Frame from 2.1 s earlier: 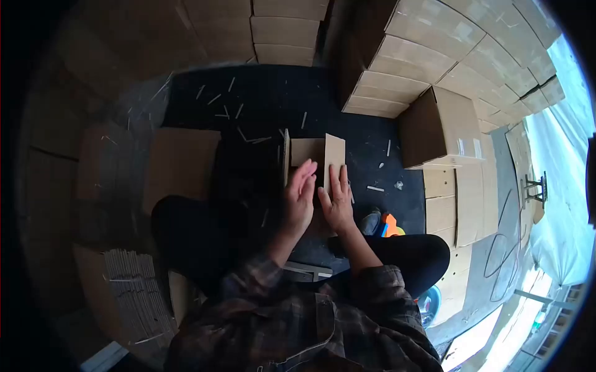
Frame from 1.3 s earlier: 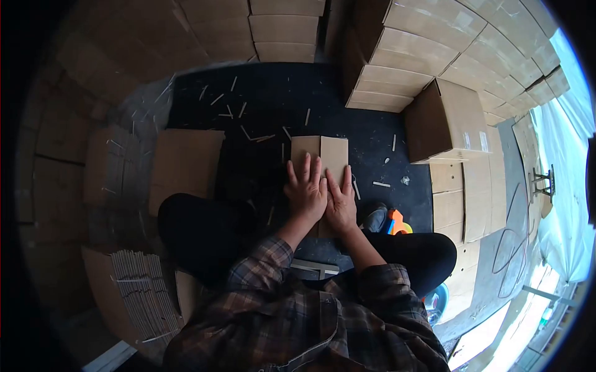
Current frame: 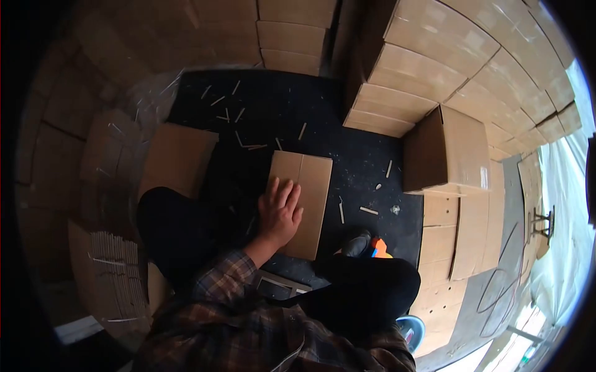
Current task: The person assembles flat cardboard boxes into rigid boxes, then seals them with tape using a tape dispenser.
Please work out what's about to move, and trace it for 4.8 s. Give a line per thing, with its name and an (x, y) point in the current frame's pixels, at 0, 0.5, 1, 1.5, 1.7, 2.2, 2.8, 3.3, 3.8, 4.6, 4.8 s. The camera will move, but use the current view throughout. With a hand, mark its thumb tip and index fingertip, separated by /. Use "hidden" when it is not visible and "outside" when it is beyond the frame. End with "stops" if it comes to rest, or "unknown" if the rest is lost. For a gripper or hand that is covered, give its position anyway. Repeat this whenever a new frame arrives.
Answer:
blue and orange tape dispenser: (380, 250) (402, 217) (293, 167) (296, 167) (296, 170) (300, 174) (303, 175) (302, 175) (302, 174) (306, 174) (307, 176)
left hand: (301, 207)/(298, 187) (300, 213)/(295, 194) (296, 211)/(292, 192) (252, 156)/(268, 164) (260, 159)/(267, 163) (251, 164)/(253, 166) (275, 170)/(277, 172) (278, 176)/(279, 175) (270, 181)/(278, 183) (300, 227)/(310, 201) (301, 231)/(310, 202)
right hand: (387, 255)/(387, 255) (412, 215)/(411, 227) (293, 151)/(307, 159) (286, 149)/(306, 155) (282, 152)/(301, 160) (287, 155)/(307, 165) (291, 157)/(311, 165) (288, 155)/(312, 163) (288, 154)/(311, 163) (287, 163)/(311, 165) (284, 170)/(308, 168)

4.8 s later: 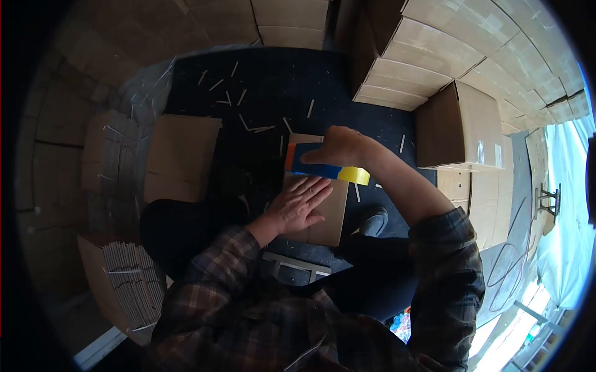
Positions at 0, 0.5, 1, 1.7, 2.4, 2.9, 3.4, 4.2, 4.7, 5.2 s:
brown cardboard box: (315, 189) (319, 187) (320, 186) (314, 192) (307, 199) (307, 199) (307, 199) (312, 192) (305, 200) (314, 202)
blue and orange tape dispenser: (325, 162) (394, 171) (391, 174) (373, 177) (362, 241) (337, 240) (326, 233) (322, 225) (323, 225) (333, 228)
right hand: (303, 161)/(328, 155) (400, 174)/(406, 163) (391, 173)/(398, 170) (356, 169)/(368, 163) (374, 243)/(382, 228) (340, 240)/(353, 232) (315, 229)/(340, 226) (313, 218)/(340, 220) (313, 218)/(339, 218) (326, 231)/(348, 222)

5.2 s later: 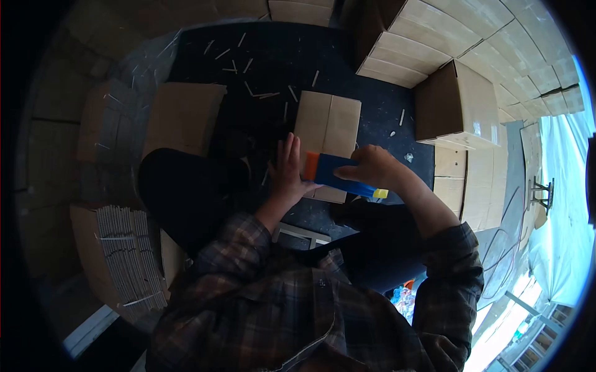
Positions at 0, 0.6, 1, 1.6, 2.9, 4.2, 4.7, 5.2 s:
blue and orange tape dispenser: (344, 175) (397, 184) (379, 176) (368, 182) (356, 98) (412, 131) (377, 138) (339, 155)
right hand: (338, 175)/(358, 171) (397, 184)/(404, 181) (370, 171)/(381, 168) (349, 164)/(355, 173) (355, 95)/(368, 91) (417, 129)/(423, 133) (385, 138)/(393, 131) (343, 151)/(350, 146)

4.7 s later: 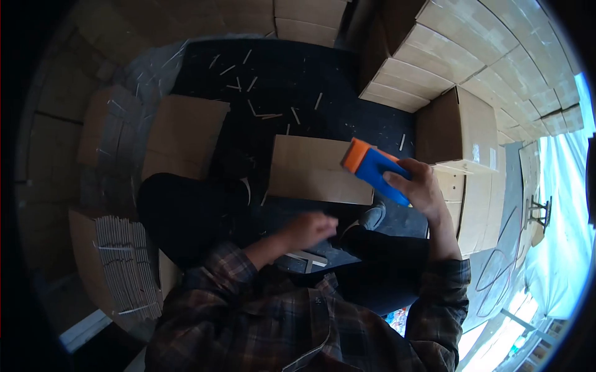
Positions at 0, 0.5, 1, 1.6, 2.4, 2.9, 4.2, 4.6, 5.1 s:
brown cardboard box: (322, 170) (322, 170) (322, 170) (322, 170) (319, 169) (323, 170) (332, 168) stops
blue and orange tape dispenser: (377, 172) (337, 188) (319, 175) (305, 166) (306, 166) (321, 170) (429, 180) (407, 179) (398, 178)
left hand: (320, 245)/(326, 235) (288, 170)/(306, 174) (248, 152)/(251, 157) (247, 155)/(251, 160) (262, 160)/(276, 160) (306, 188)/(279, 150) (379, 203)/(372, 164) stops
right hand: (385, 174)/(393, 164) (344, 187)/(351, 179) (319, 172)/(334, 169) (298, 164)/(323, 163) (298, 160)/(323, 162) (305, 166)/(332, 162) (427, 179)/(429, 178) (404, 177)/(411, 177) (376, 177)/(377, 172)

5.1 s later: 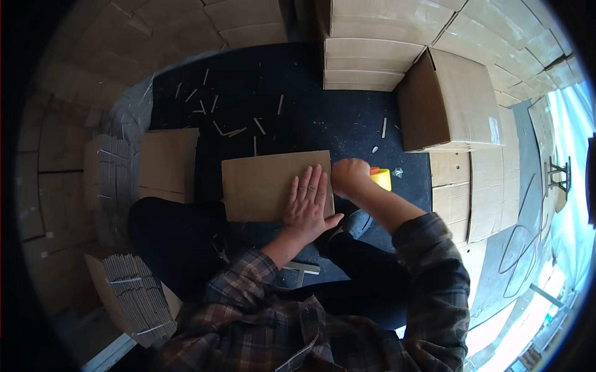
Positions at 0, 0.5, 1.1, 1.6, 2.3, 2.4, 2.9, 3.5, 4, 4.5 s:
brown cardboard box: (277, 187) (270, 193) (268, 196) (273, 186) (495, 170) (512, 159) (501, 104) (477, 84) stops
blue and orange tape dispenser: (368, 180) (387, 195) (384, 223) stops
brown cardboard box: (168, 166) (168, 166) (168, 166) (168, 166) (168, 166) (168, 166) (168, 166) (168, 166) (167, 177) (163, 177)
left hand: (340, 216)/(323, 173) (342, 219)/(322, 174) (305, 202)/(291, 170) (237, 183)/(234, 183) (405, 236)/(397, 183) (437, 214)/(430, 159) (464, 145)/(462, 101) (211, 114)/(209, 96) (166, 211)/(165, 209) (162, 209)/(166, 209)
right hand: (339, 184)/(342, 176) (376, 207)/(383, 188) (386, 203)/(394, 195) (311, 170)/(330, 157) (517, 235)/(534, 205) (527, 223)/(541, 197) (517, 144)/(523, 137) (448, 192)/(447, 186) (394, 206)/(395, 201) (407, 219)/(407, 212)

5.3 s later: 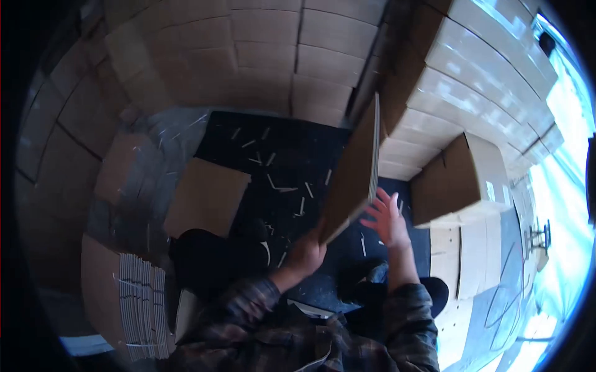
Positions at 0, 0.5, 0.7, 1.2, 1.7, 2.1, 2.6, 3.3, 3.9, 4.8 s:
brown cardboard box: (354, 177) (347, 242) (346, 243) (336, 233) (330, 240) stops
left hand: (322, 242)/(320, 218) (349, 253)/(345, 235) (347, 253)/(344, 236) (313, 210)/(312, 204) (339, 288)/(337, 276) (334, 268)/(328, 264) (345, 220)/(347, 195) (323, 226)/(323, 218) (330, 236)/(326, 214) (333, 240)/(333, 222)
right hand: (393, 196)/(375, 191) (350, 225)/(355, 217) (355, 226)/(361, 216) (365, 251)/(377, 222) (354, 258)/(366, 232) (354, 256)/(368, 232) (352, 255)/(365, 231) (327, 246)/(335, 228) (334, 244)/(351, 225) (337, 244)/(346, 227)

